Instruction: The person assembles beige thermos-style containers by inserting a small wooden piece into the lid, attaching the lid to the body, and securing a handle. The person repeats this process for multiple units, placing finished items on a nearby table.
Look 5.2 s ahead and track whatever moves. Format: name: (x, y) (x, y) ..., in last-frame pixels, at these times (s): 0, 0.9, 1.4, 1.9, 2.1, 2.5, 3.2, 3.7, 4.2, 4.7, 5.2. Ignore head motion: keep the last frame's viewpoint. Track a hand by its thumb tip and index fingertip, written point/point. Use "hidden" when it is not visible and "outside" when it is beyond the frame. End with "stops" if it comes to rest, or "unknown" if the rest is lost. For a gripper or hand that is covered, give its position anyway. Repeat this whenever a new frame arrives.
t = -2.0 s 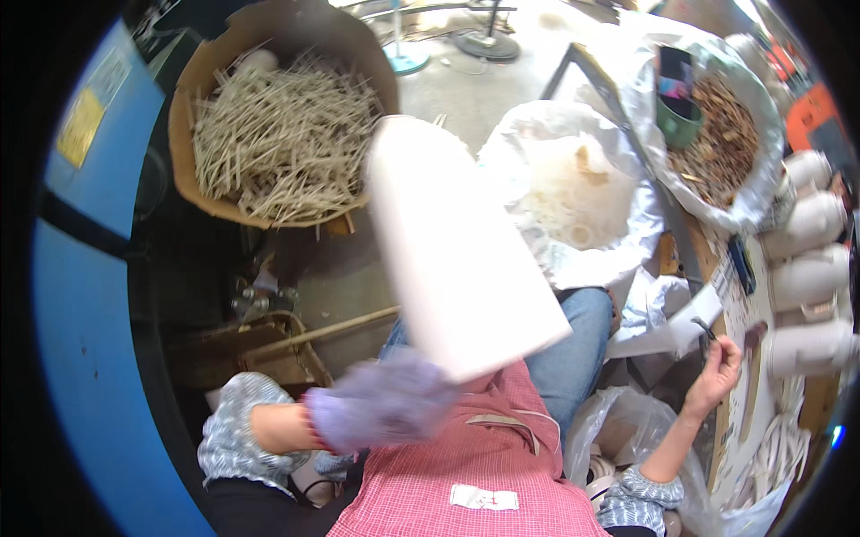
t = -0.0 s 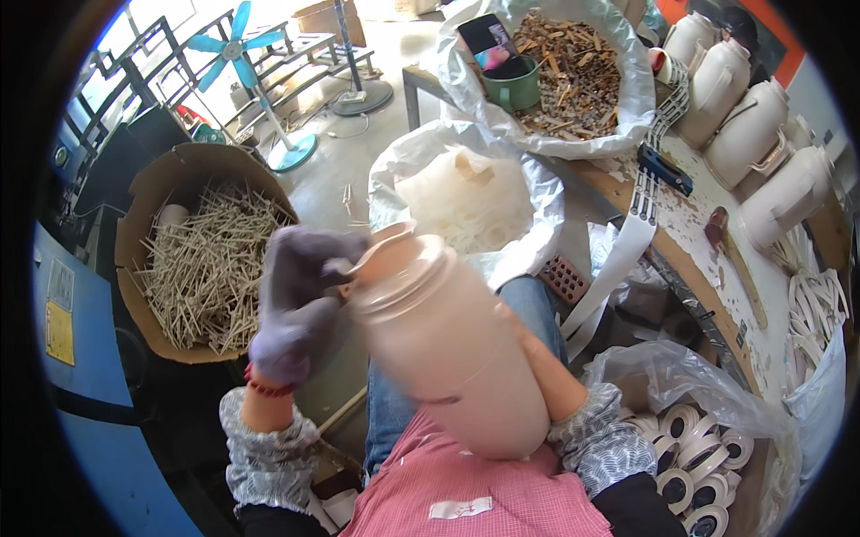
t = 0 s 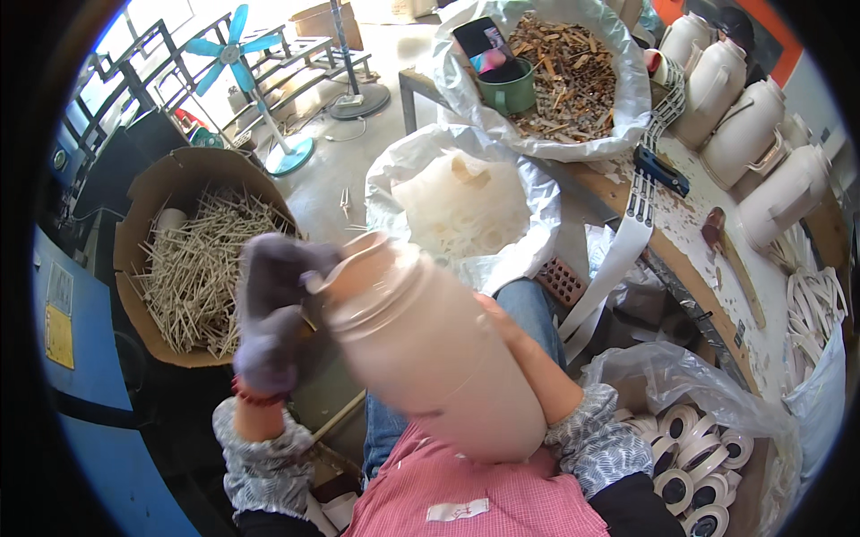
beige thermos body: (427, 349) (291, 386) (146, 250) (481, 263) (476, 266) (473, 271) (493, 284) (453, 355) (491, 342) (483, 374) (469, 398)
black label sticker: (427, 413) hidden hidden hidden hidden hidden (500, 250) hidden hidden hidden hidden
translucent sealing ring: hidden hidden (516, 236) (588, 244) (573, 242) hidden hidden hidden hidden hidden hidden
copper-colored trim strip: hidden hidden hidden hidden hidden hidden hidden hidden hidden (569, 88) (456, 314)
left hand: (303, 317)/(298, 235) (192, 389)/(197, 399) (157, 279)/(133, 266) (558, 290)/(545, 214) (557, 296)/(555, 211) (549, 311)/(564, 230) (570, 335)/(605, 269) (293, 328)/(301, 308) (445, 345)/(433, 299) (446, 340)/(450, 317) (449, 336)/(439, 287)
right hand: (459, 291)/(440, 288) (475, 240)/(474, 237) (516, 248)/(514, 257) (594, 262)/(578, 229) (568, 270)/(560, 251) (553, 297)/(551, 291) (567, 334)/(556, 323) (567, 97)/(556, 80) (578, 73)/(581, 62) (573, 107)/(570, 101) (487, 328)/(476, 328)

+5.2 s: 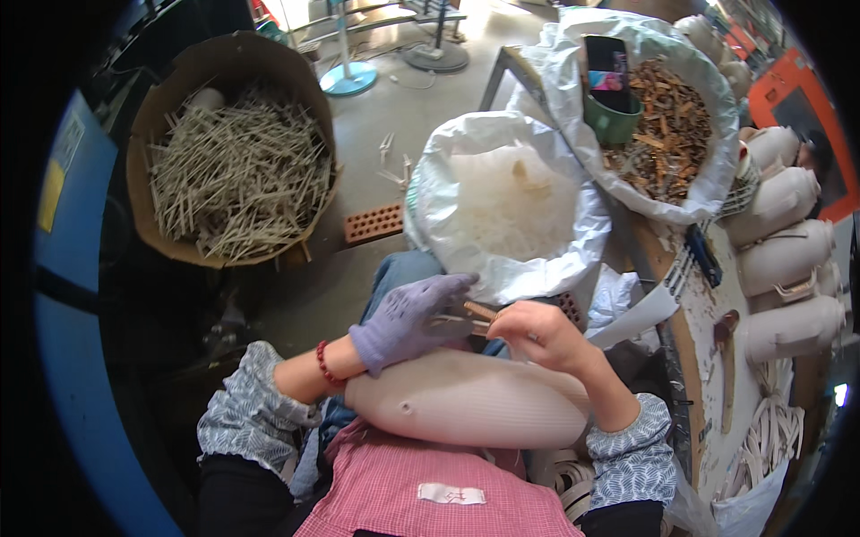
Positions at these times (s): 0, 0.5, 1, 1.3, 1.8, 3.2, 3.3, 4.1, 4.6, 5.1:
beige thermos body: (464, 399) (454, 401) (454, 405) (457, 404) (473, 406) (442, 398) (440, 399) (439, 371) (450, 379) (553, 401)
copper-colored trim strip: (480, 311) (461, 336) (463, 337) (462, 337) (488, 351) hidden hidden hidden hidden hidden
copper-colored trim strip: hidden hidden hidden hidden hidden (425, 372) (426, 374) (424, 423) hidden hidden
left hand: (465, 331)/(474, 279) (457, 332)/(462, 285) (445, 354)/(460, 336) (446, 355)/(456, 335) (472, 347)/(462, 343) (413, 369)/(421, 352) (416, 365)/(426, 347) (404, 443)/(408, 405) (399, 437)/(420, 415) (477, 350)/(492, 316)
right hand: (504, 336)/(494, 333) (462, 338)/(460, 321) (482, 348)/(485, 336) (479, 348)/(482, 336) (530, 292)/(530, 285) (446, 387)/(438, 360) (450, 366)/(433, 350) (440, 439)/(433, 424) (438, 455)/(444, 430) (581, 374)/(582, 367)

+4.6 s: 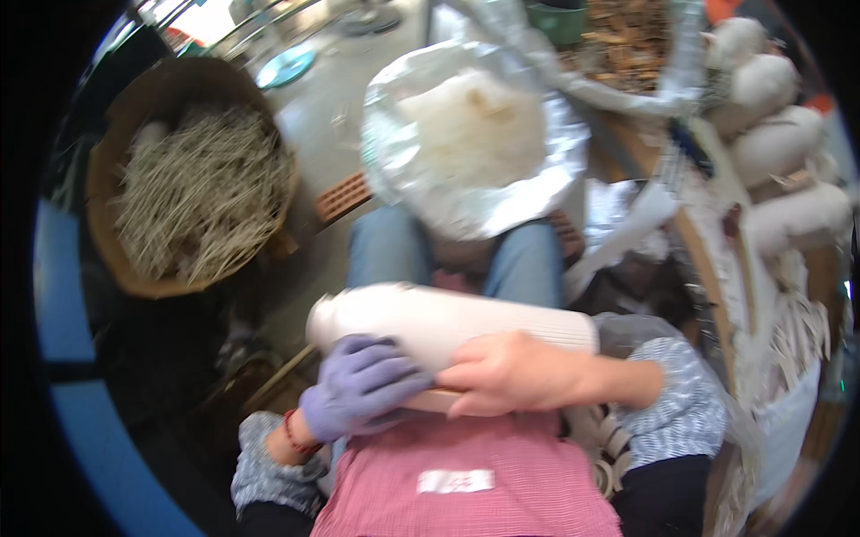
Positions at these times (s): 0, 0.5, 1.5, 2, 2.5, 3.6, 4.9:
beige thermos body: (450, 329) (568, 330) (449, 215) (449, 252) (412, 234) (558, 240) (470, 348)
black label sticker: hidden hidden (370, 266) (377, 330) hidden hidden hidden
copper-colored trim strip: hidden hidden (428, 148) (397, 179) hidden hidden hidden
round beige base cap: hidden hidden (621, 372) (600, 207) hidden hidden hidden
curved beige carrying handle: hidden hidden hidden hidden hidden (755, 358) (527, 155)
left hand: (412, 405)/(426, 376) (469, 290)/(478, 248) (321, 183)/(341, 190) (294, 254)/(316, 256) (288, 252)/(303, 228) (491, 220)/(521, 216) (456, 398)/(427, 302)
right hand: (457, 417)/(456, 387) (593, 293)/(592, 286) (619, 409)/(634, 377) (600, 257)/(613, 215) (553, 224)/(541, 217) (755, 392)/(751, 390) (546, 294)/(545, 253)

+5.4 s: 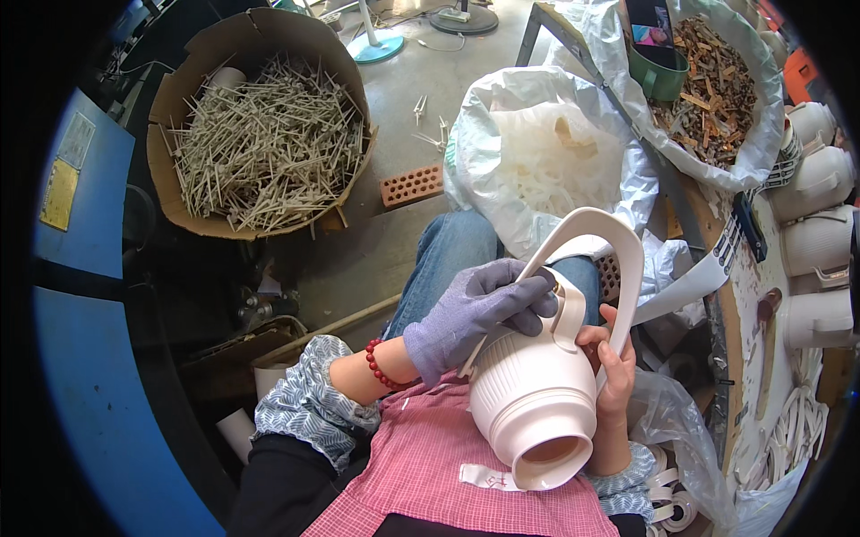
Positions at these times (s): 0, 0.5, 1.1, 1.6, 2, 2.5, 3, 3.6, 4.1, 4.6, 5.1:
beige thermos body: (531, 389) (542, 392) (580, 298) (828, 237) (829, 239) hidden hidden (825, 244) stops
beige thermos body: hidden hidden hidden hidden hidden (317, 431) (301, 411) (523, 292) (521, 284) (505, 287) (502, 297)
curved beige carrying handle: (591, 224) (598, 235) (463, 328) (829, 191) hidden hidden hidden hidden hidden hidden hidden
black label sticker: hidden hidden hidden hidden hidden hidden (722, 259) (549, 260) (547, 294) (498, 290) (502, 283)
left hand: (539, 278)/(546, 284) (529, 291)/(545, 300) (451, 257)/(453, 256) (435, 246)/(458, 233) (276, 317)/(265, 294) (277, 407)/(271, 400) (313, 406)/(305, 406) (460, 323)/(475, 307) (535, 216)/(553, 178) (497, 246)/(520, 193) (487, 279)/(521, 191)
right hand: (601, 348)/(601, 305) (608, 348)/(591, 325) (552, 234)/(552, 199) (849, 290)/(841, 285) (798, 247)/(816, 254) (742, 253)/(745, 246) (727, 264)/(729, 257) (509, 328)/(537, 278) (558, 304)/(565, 295) (521, 284)/(525, 285) (518, 278)/(530, 285)

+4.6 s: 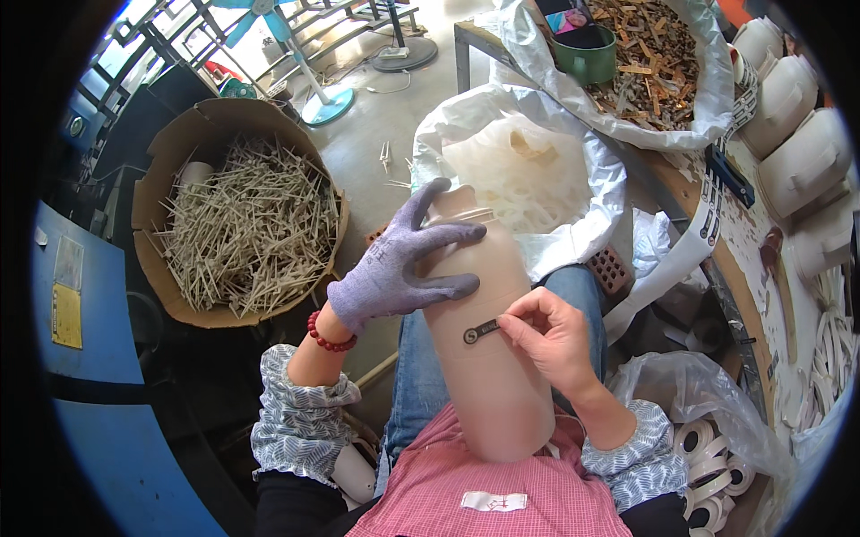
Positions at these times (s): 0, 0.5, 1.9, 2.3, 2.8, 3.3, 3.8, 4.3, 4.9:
beige thermos body: (484, 329) (484, 338) (340, 308) (179, 221) (570, 266) (557, 268) (560, 283) (570, 272) (559, 258)
black label sticker: (481, 330) (484, 323) hidden hidden hidden hidden (567, 249) (574, 238) hidden
translucent sealing ring: hidden hidden hidden (599, 240) (675, 264) hidden hidden hidden (619, 287)
left hand: (469, 290)/(476, 233) (469, 322)/(477, 231) (212, 313)/(218, 300) (192, 198)/(178, 173) (635, 302)/(662, 235) (616, 327)/(658, 250) (616, 350)/(668, 294) (627, 346)/(672, 285) (605, 320)/(631, 227)
right hand: (502, 319)/(507, 318) (499, 313)/(513, 316) (543, 213)/(548, 207) (603, 227)/(599, 242) (667, 291)/(668, 256) (614, 315)/(615, 305) (618, 343)/(617, 337) (627, 336)/(624, 326) (645, 313)/(651, 298)

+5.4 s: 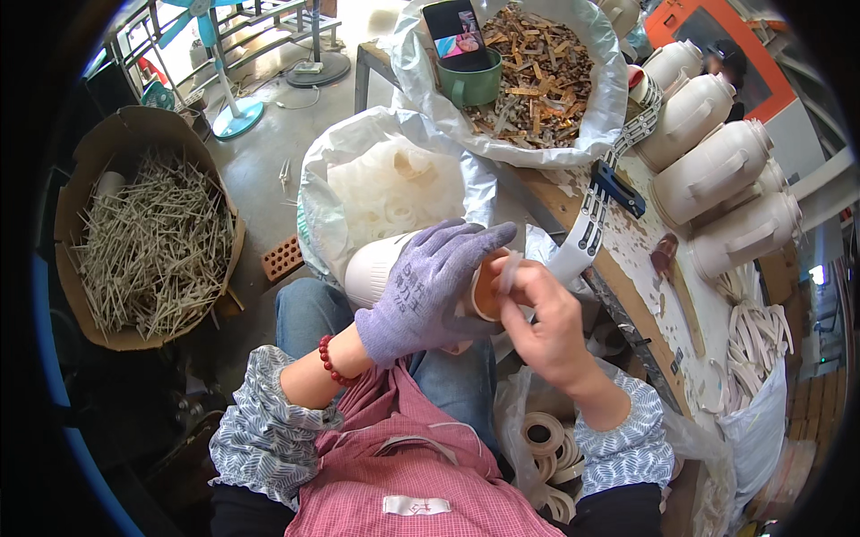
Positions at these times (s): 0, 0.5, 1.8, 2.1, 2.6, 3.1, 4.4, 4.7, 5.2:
beige thermos body: (403, 275) (405, 279) (407, 391) (403, 412) (405, 412) (411, 401) (373, 394) (403, 396) (484, 400)
copper-colored trim strip: hidden hidden (475, 206) (395, 346) (387, 347) (407, 370) hidden hidden (520, 357)
left hand: (487, 322)/(507, 232) (494, 329)/(517, 256) (380, 371)/(388, 337) (383, 366)/(388, 344) (381, 359)/(384, 349) (382, 374)/(382, 350) (353, 462)/(352, 435) (368, 395)/(372, 347) (423, 303)/(426, 295)
right hand: (506, 299)/(497, 277) (490, 309)/(492, 303) (482, 222)/(481, 200) (411, 353)/(408, 339) (403, 356)/(404, 345) (536, 84)/(532, 83) (385, 454)/(380, 442) (421, 399)/(421, 367) (525, 362)/(511, 356)

